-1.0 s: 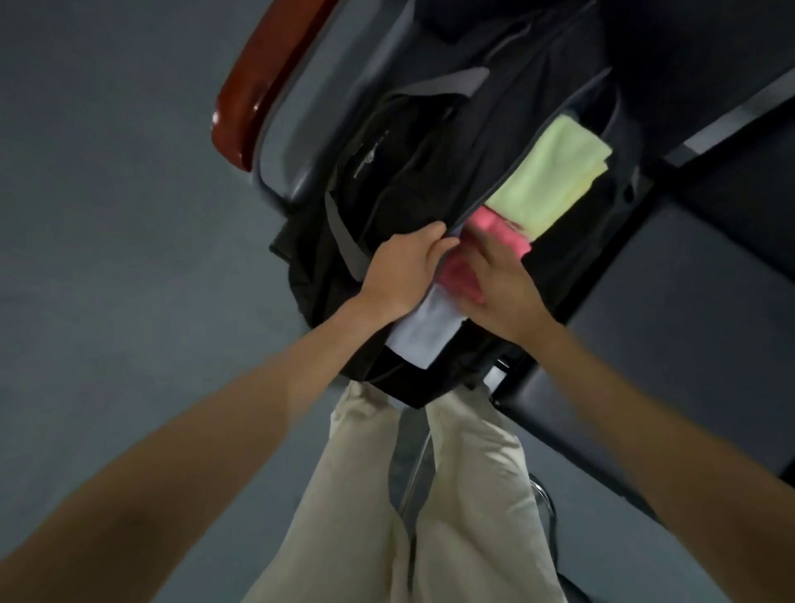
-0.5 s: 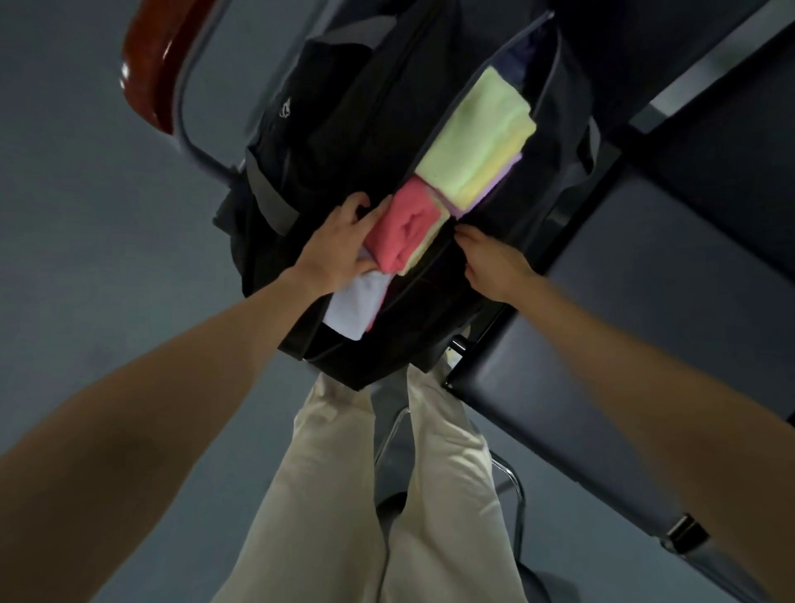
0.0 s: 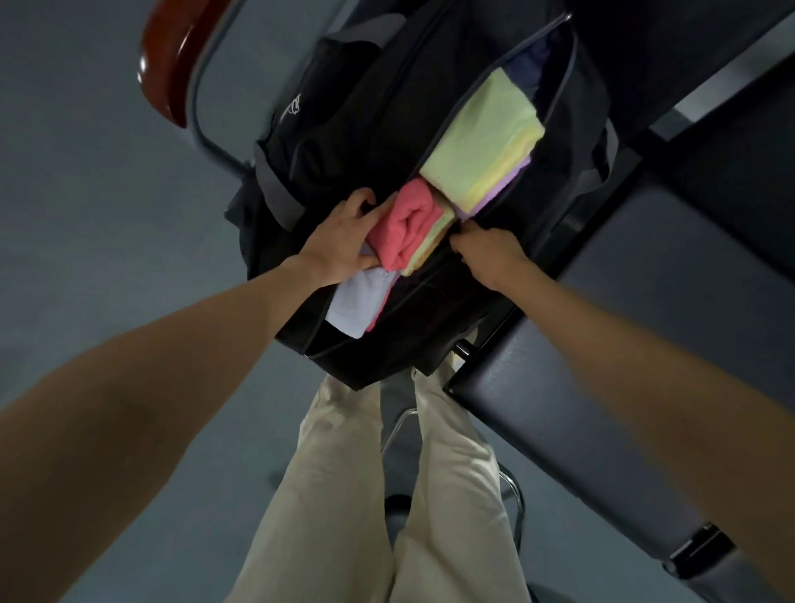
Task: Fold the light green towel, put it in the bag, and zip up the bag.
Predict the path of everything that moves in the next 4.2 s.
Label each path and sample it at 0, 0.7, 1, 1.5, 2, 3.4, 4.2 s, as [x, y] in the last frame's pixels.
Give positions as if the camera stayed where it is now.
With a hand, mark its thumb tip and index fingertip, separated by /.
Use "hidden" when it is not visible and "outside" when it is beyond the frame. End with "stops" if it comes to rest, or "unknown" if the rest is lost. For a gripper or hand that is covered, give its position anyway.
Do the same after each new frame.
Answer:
black duffel bag: [420, 187] [417, 195] [414, 183] [415, 175] [406, 156] [410, 169] [418, 171]
left hand: [387, 262]/[393, 194] [389, 263]/[394, 199] [372, 266]/[392, 259] [412, 313]/[391, 304] [354, 250]/[340, 251] [574, 8]/outside outside
right hand: [477, 256]/[462, 248] [480, 300]/[480, 300] [443, 242]/[443, 236] [578, 195]/[555, 166] [459, 53]/[457, 90] [600, 22]/[578, 29] outside

